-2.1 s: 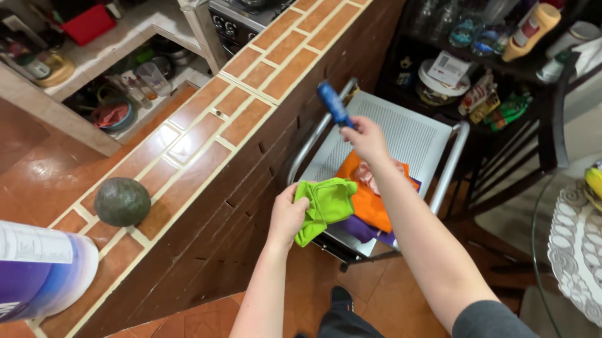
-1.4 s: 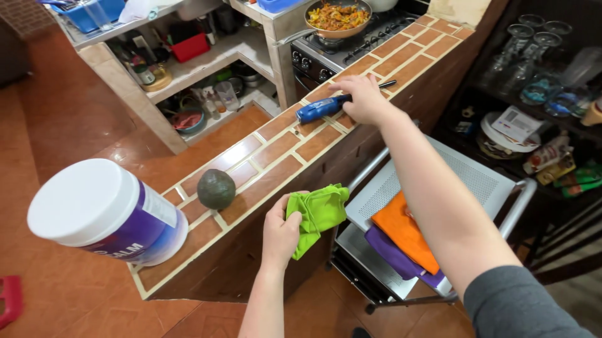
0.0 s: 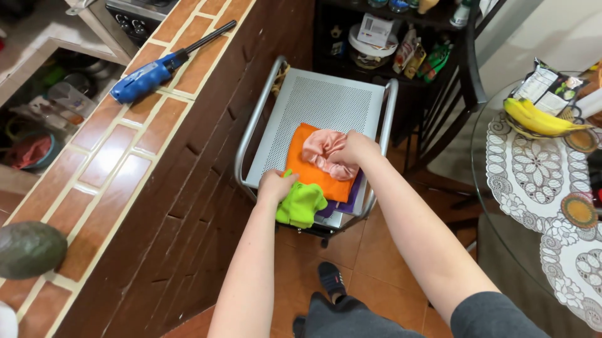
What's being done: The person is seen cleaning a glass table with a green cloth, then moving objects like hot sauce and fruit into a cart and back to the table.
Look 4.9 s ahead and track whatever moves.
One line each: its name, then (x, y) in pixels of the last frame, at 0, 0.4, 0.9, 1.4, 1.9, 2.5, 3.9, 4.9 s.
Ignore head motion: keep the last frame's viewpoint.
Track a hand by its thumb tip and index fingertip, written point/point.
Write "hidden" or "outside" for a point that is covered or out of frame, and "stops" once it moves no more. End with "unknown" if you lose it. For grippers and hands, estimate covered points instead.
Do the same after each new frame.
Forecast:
lime green cloth: (301, 203) (293, 187) (275, 202) (143, 314) outside outside (329, 129) outside
dark green avocado: (30, 250) (30, 250) (30, 250) (30, 250) outside (101, 213) (377, 99) outside
purple tub with white lid: (6, 321) (6, 321) (6, 321) (6, 321) (6, 321) (87, 152) (307, 84) hidden
pink satin scrunchie: (328, 154) (314, 137) (304, 140) (293, 142) (293, 142) (293, 142) hidden hidden
folded orange cloth: (315, 165) (300, 144) (288, 157) stops
folded purple cloth: (342, 201) (324, 184) (295, 183) stops
left hand: (296, 175)/(283, 175) (284, 160)/(264, 150) (261, 169)/(253, 165) (99, 289)/(97, 279) outside (62, 282)/outside (318, 86)/(296, 76) outside
right hand: (330, 162)/(351, 139) (316, 144)/(332, 123) (282, 137)/(282, 122) outside outside (116, 191)/(80, 224) (399, 84)/(360, 100) outside

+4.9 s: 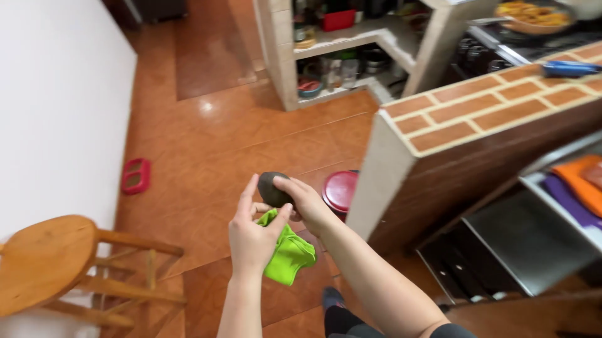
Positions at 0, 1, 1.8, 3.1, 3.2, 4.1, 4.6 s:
lime green cloth: (287, 253) (259, 97) (289, 67) (335, 94) (333, 104) (333, 147) (329, 149)
dark green avocado: (274, 189) (260, 72) (297, 48) (351, 85) (347, 96) (345, 143) (343, 146)
small blue scrap: hidden (354, 158) (354, 158) (354, 158) (354, 158) (356, 193) (345, 181)
left hand: (289, 208)/(255, 175) (265, 73)/(261, 64) (298, 45)/(302, 43) (350, 82)/(353, 85) (348, 93)/(350, 97) (345, 145)/(350, 141) (342, 147)/(347, 146)
right hand: (281, 179)/(273, 185) (317, 86)/(317, 80) (342, 76)/(344, 74) (360, 107)/(365, 107) (359, 119)/(363, 119) (352, 190)/(360, 192) (350, 179)/(348, 177)

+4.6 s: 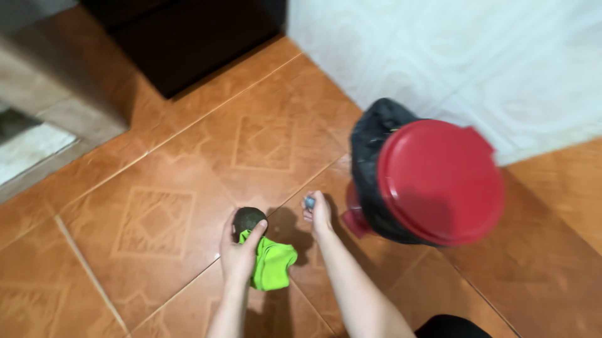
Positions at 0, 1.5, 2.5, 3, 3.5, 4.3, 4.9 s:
lime green cloth: (272, 262) (407, 284) (391, 282) (389, 277) (381, 272) (342, 323) hidden
dark green avocado: (249, 222) (410, 225) (399, 228) (393, 224) (379, 219) (422, 221) hidden
red trash bin lid: (440, 182) outside (534, 153) (527, 160) (532, 173) stops
left hand: (265, 223)/(243, 209) (425, 235)/(393, 201) (413, 236)/(387, 203) (409, 231)/(383, 202) (394, 223)/(371, 198) (344, 245)/(286, 195) unknown
right hand: (312, 191)/(306, 196) outside (432, 181)/(403, 153) (419, 191)/(408, 183) (416, 209)/(393, 187) (417, 198)/(375, 172) unknown

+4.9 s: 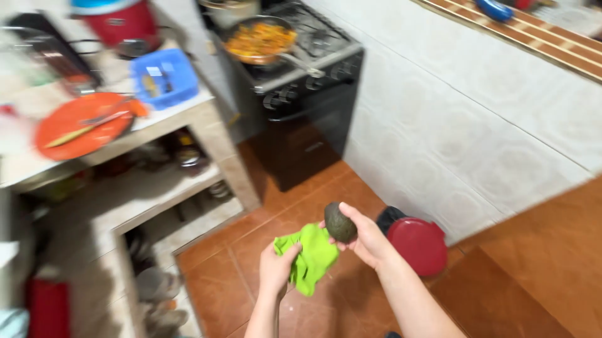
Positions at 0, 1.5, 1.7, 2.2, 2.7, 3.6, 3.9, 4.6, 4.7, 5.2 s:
lime green cloth: (311, 256) (113, 119) (116, 104) (151, 84) (227, 85) (490, 207) (530, 222) (595, 179) outside outside
dark green avocado: (340, 223) (151, 73) (154, 68) (152, 59) (152, 59) hidden hidden hidden hidden hidden
left hand: (299, 245)/(299, 240) (97, 122)/(94, 115) (103, 110)/(99, 98) (135, 87)/(130, 71) (208, 79)/(219, 71) (427, 217)/(438, 235) (469, 195)/(479, 195) (592, 175)/(600, 168) outside outside
right hand: (345, 205)/(328, 216) (146, 81)/(155, 61) (154, 77)/(156, 58) (166, 66)/(164, 78) (237, 82)/(242, 79) (538, 184)/(516, 165) outside outside outside outside

